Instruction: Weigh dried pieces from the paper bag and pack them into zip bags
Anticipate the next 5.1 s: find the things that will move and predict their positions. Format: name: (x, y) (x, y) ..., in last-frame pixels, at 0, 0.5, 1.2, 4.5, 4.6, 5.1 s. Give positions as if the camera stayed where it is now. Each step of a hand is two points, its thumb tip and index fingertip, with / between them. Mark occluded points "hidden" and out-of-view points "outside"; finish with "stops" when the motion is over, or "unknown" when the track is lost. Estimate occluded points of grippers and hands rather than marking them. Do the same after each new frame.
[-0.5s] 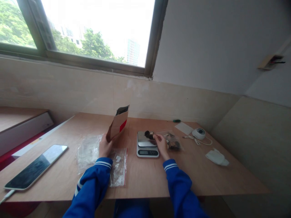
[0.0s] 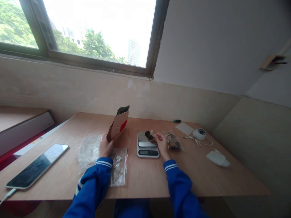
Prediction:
brown paper bag with red label: (119, 124) (119, 123) (119, 124) (130, 135) (130, 135) (129, 132)
left hand: (116, 137)/(112, 133) (116, 137)/(112, 133) (116, 137)/(112, 133) (112, 142)/(116, 133) stops
right hand: (155, 135)/(155, 134) (146, 136)/(145, 135) (144, 138)/(143, 137) unknown

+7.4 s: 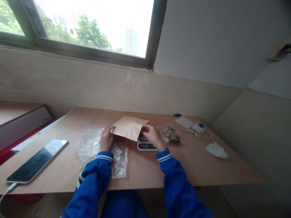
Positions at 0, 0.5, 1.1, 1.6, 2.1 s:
brown paper bag with red label: (130, 128) (128, 125) (127, 122) (116, 117) (118, 117)
left hand: (112, 135)/(115, 128) (113, 133)/(114, 127) (115, 132)/(113, 126) stops
right hand: (140, 131)/(140, 129) (149, 136)/(150, 133) (152, 138)/(148, 136) (161, 142)/(156, 141) (160, 143)/(154, 140)

